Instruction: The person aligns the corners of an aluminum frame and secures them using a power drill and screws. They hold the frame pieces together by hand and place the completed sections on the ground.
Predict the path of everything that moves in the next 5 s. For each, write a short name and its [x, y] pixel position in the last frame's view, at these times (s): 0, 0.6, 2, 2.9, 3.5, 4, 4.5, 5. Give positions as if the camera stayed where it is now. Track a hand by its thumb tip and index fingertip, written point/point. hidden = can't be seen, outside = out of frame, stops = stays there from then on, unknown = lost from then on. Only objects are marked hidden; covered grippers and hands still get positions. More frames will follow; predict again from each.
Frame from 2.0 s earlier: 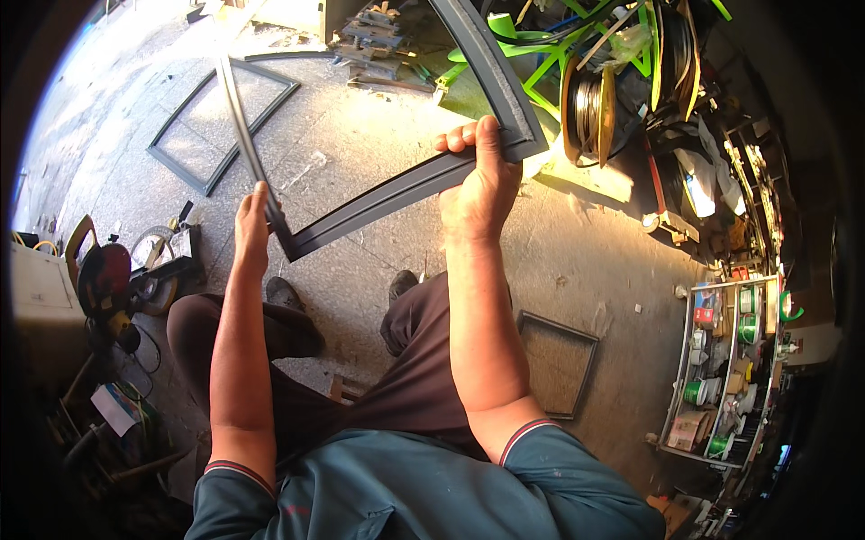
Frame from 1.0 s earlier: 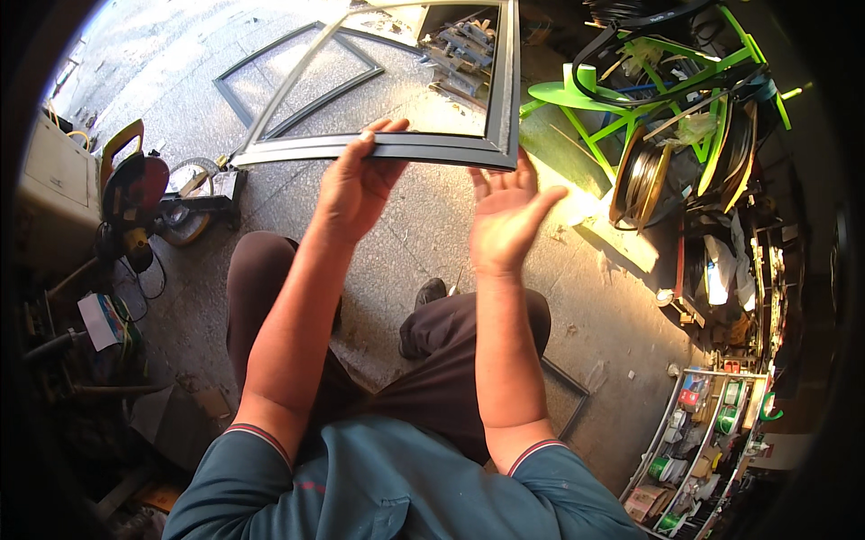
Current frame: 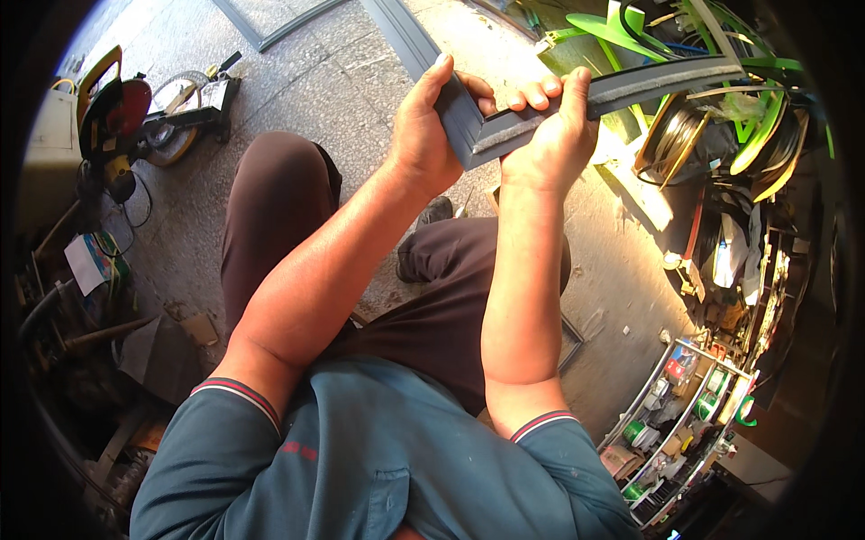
dark gray aluminum frame: [547, 20] [511, 2] outside outside stops
left hand: [440, 60]/[484, 92] [408, 50]/[451, 76] [405, 51]/[439, 85] [403, 52]/[433, 81] [404, 50]/[433, 79] [401, 50]/[433, 80] [395, 48]/[430, 83] [392, 45]/[430, 79]
right hand: [590, 73]/[565, 86] [564, 66]/[542, 81] [556, 70]/[537, 96] [552, 62]/[534, 91] [550, 60]/[532, 91] stops

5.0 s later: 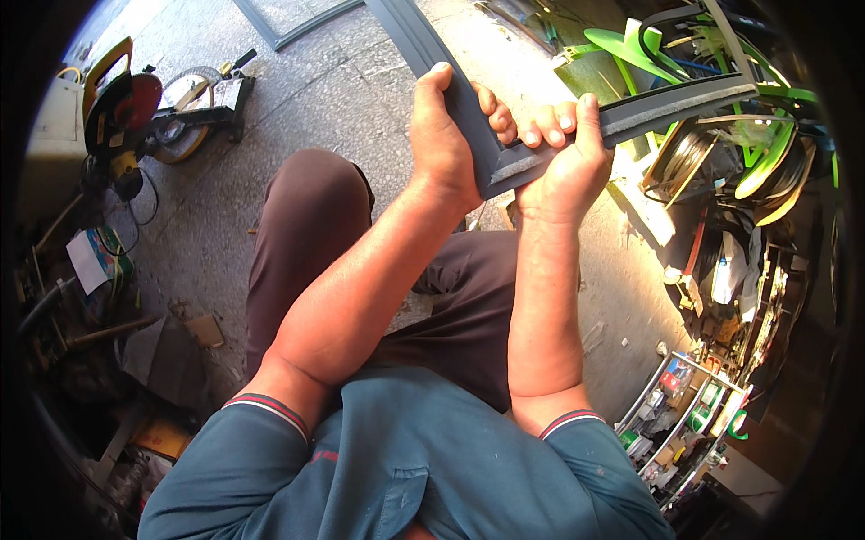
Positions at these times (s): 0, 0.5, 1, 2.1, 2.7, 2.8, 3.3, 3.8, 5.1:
dark gray aluminum frame: [554, 27] [554, 27] [545, 5] [573, 2] outside outside [433, 88] [412, 114] [412, 103]
left hand: [438, 68]/[477, 110] [435, 65]/[472, 108] [428, 61]/[452, 115] [371, 89]/[374, 113] [365, 93]/[369, 113] [364, 95]/[367, 115] [372, 142]/[374, 166] [376, 168]/[379, 183] [388, 207]/[388, 214]
right hand: [595, 97]/[576, 127] [591, 96]/[573, 123] [574, 95]/[552, 113] [647, 148]/[604, 138] [637, 140]/[598, 143] [630, 136]/[592, 138] [509, 131]/[492, 138] [465, 147]/[458, 155] [510, 218]/[516, 211]

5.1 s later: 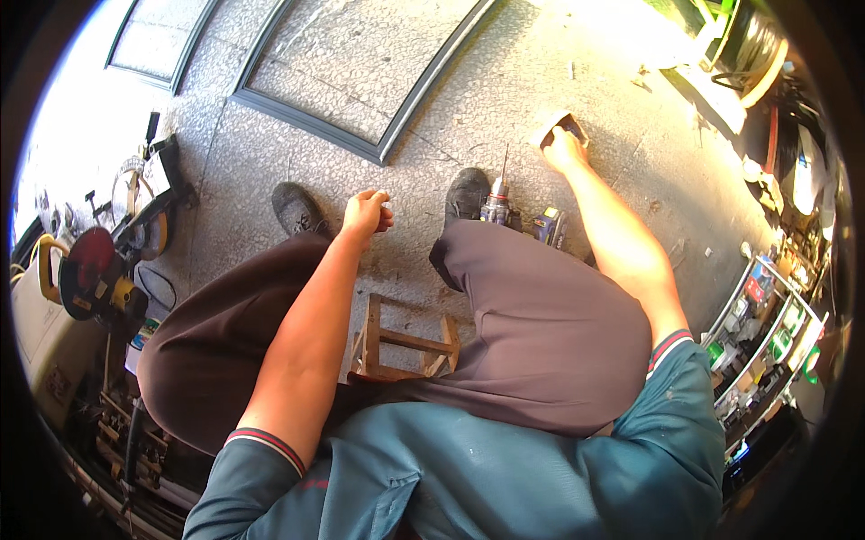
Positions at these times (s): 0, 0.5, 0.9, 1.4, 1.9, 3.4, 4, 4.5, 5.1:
blue and green cordless drill: [500, 213] [500, 213] [500, 213] [500, 213] [500, 213] [504, 199] [466, 173] stops
handful of small screws: hidden hidden hidden [458, 164] [445, 166] [396, 180] [384, 174] stops
left hand: [384, 194]/[388, 200] [397, 185]/[402, 192] [404, 178]/[408, 183] [434, 137]/[467, 146] [425, 141]/[456, 146] [399, 177]/[402, 166] [382, 161]/[386, 160] stops
right hand: [549, 147]/[555, 134] [545, 141]/[545, 141] [553, 145]/[553, 144] [463, 165]/[462, 162] [457, 158]/[452, 153] [500, 223]/[509, 199] [462, 205]/[466, 195] stops

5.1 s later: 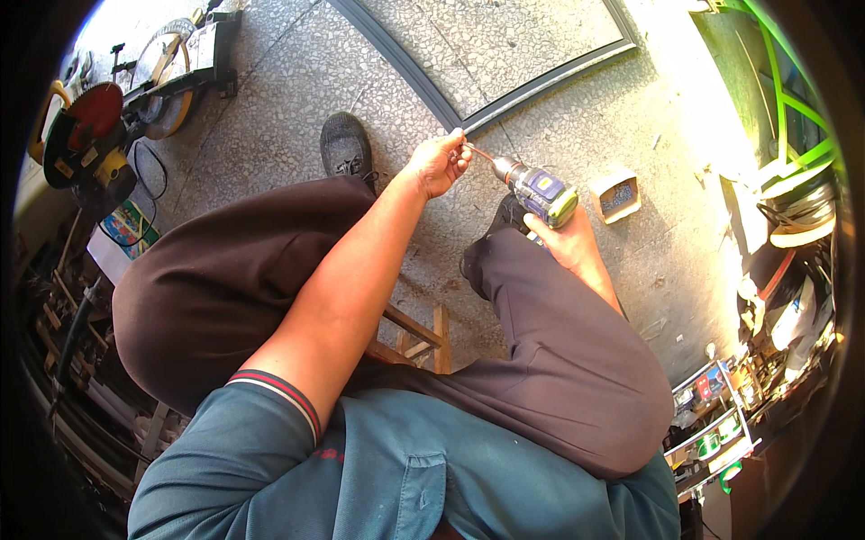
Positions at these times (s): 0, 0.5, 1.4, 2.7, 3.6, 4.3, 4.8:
blue and green cordless drill: [543, 193] [540, 193] [532, 169] [525, 140] [512, 137] [531, 151] [543, 165]
handful of small screws: [457, 151] [458, 151] [472, 139] hidden hidden hidden [449, 151]
right hand: [529, 219]/[532, 209] [528, 220]/[532, 208] [521, 193]/[528, 189] [523, 169]/[531, 168] [521, 160]/[529, 157] [534, 179]/[544, 167] [533, 196]/[536, 190]

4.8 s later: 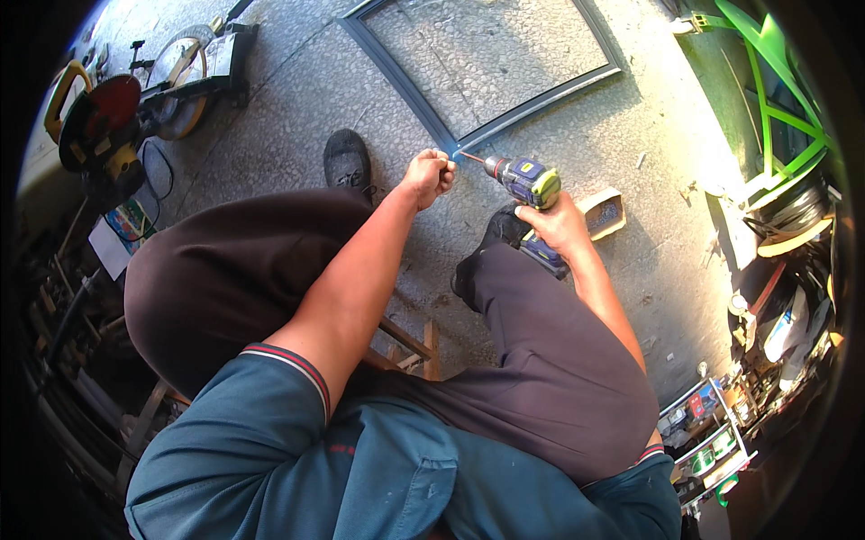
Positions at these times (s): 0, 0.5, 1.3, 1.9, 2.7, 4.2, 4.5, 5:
blue and green cordless drill: [530, 182] [528, 183] [523, 180] [508, 177] [499, 170] [454, 140] [456, 147] [537, 209]
handful of small screws: [443, 170] [447, 163] [452, 164] [461, 159] hidden hidden hidden hidden
right hand: [519, 211]/[522, 205] [517, 212]/[517, 208] [513, 212]/[515, 206] [505, 204]/[515, 203] [501, 195]/[511, 193] [489, 156]/[498, 153] [491, 159]/[499, 157] [532, 230]/[547, 214]

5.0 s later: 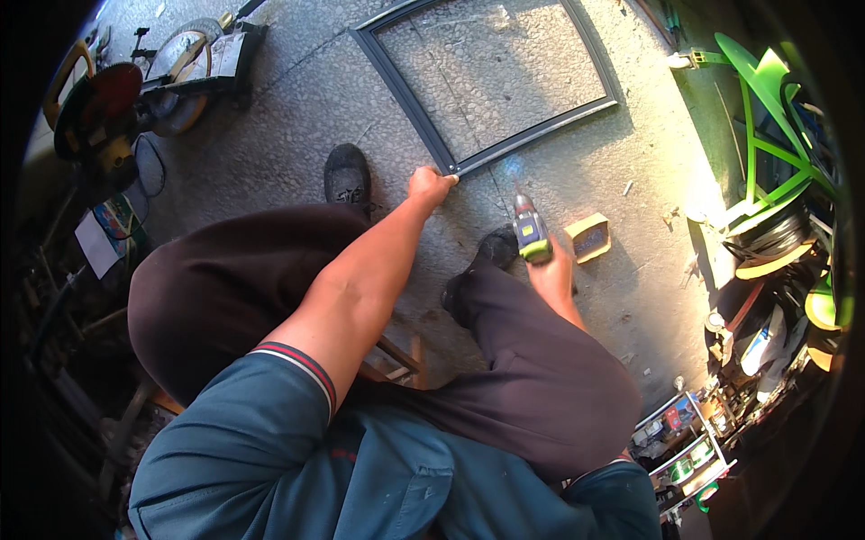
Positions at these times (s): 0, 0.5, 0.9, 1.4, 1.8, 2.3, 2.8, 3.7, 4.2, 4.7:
dark gray aluminum frame: [484, 70] [495, 61] [496, 60] [491, 80] [527, 95] [514, 112] [500, 99] stops
blue and green cordless drill: [531, 235] [513, 265] [513, 264] [513, 264] [513, 264] [513, 264] [513, 264] [532, 249] stops
left hand: [454, 178]/[439, 184] [453, 159]/[428, 170] [421, 147]/[397, 153] [357, 101]/[335, 98] [416, 111]/[405, 120] [471, 185]/[466, 187] [426, 185]/[429, 180] [456, 184]/[455, 189] [460, 182]/[463, 189] [466, 182]/[468, 189]
right hand: [524, 253]/[538, 238] [502, 281]/[522, 268] [561, 214]/[574, 206] [564, 153]/[563, 156] [550, 163]/[547, 166] [516, 167]/[513, 165] [543, 239]/[545, 234] [518, 269]/[525, 257] [511, 266]/[514, 253] [514, 267]/[516, 258]

